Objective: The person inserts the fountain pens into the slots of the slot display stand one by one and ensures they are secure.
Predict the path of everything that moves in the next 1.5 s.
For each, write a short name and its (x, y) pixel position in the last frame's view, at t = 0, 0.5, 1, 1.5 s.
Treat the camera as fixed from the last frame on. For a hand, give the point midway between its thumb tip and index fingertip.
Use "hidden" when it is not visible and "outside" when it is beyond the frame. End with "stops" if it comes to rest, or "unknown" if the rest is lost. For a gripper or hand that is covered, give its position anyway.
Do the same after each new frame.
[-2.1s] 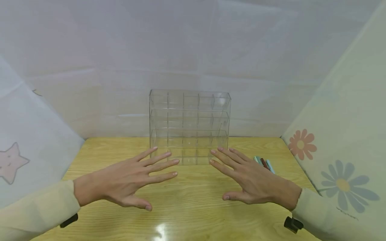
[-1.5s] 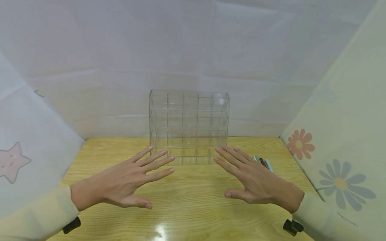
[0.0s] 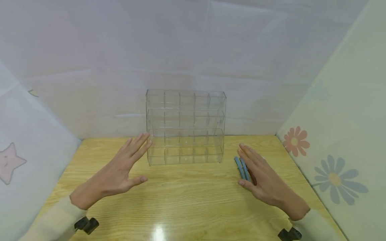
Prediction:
left hand: (144, 159) (135, 157) (136, 154) (136, 150)
right hand: (233, 166) (234, 165) (237, 161) (238, 160)

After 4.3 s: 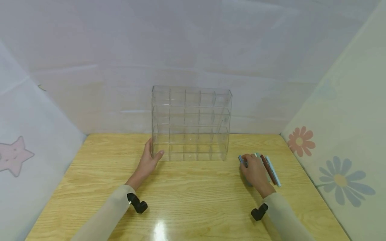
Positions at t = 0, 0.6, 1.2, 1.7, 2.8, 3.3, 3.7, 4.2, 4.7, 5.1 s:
blue fountain pen: (245, 169) (245, 170) (245, 169) (243, 169) (247, 168) (245, 164) (244, 163) (238, 160) (229, 157) (221, 154)
right hand: (237, 161) (237, 160) (235, 160) (232, 160) (238, 154) (237, 149) (235, 149) (231, 147) (222, 144) (217, 143)

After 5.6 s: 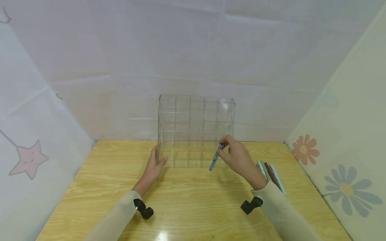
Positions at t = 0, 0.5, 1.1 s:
blue fountain pen: (216, 157) (210, 157) (202, 153)
right hand: (213, 148) (209, 148) (200, 145)

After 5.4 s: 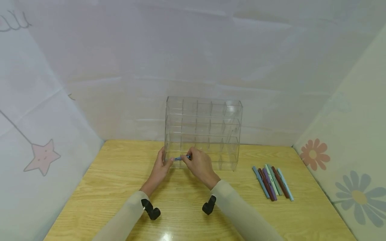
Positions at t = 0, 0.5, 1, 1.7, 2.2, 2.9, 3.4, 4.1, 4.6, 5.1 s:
right hand: (179, 158) (179, 158) (179, 159) (187, 160) (200, 164) (218, 169) (229, 168) (240, 167) (247, 164) (250, 166)

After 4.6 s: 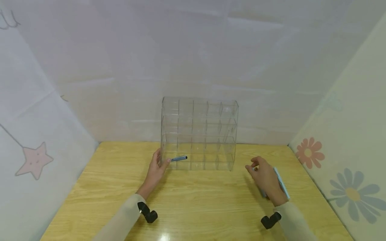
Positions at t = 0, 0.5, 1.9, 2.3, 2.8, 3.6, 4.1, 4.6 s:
blue fountain pen: (262, 191) (262, 191) (257, 179) (255, 178) (254, 177) (258, 179) (256, 178) (251, 176)

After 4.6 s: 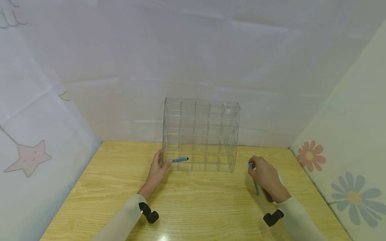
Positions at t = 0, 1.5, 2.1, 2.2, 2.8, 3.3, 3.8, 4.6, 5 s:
blue fountain pen: (255, 179) (244, 170) (240, 168) (239, 168) (235, 169) (232, 165) (230, 162) (217, 156) (212, 154)
right hand: (244, 166) (242, 160) (239, 160) (239, 160) (236, 160) (233, 159) (231, 157) (222, 151) (216, 150)

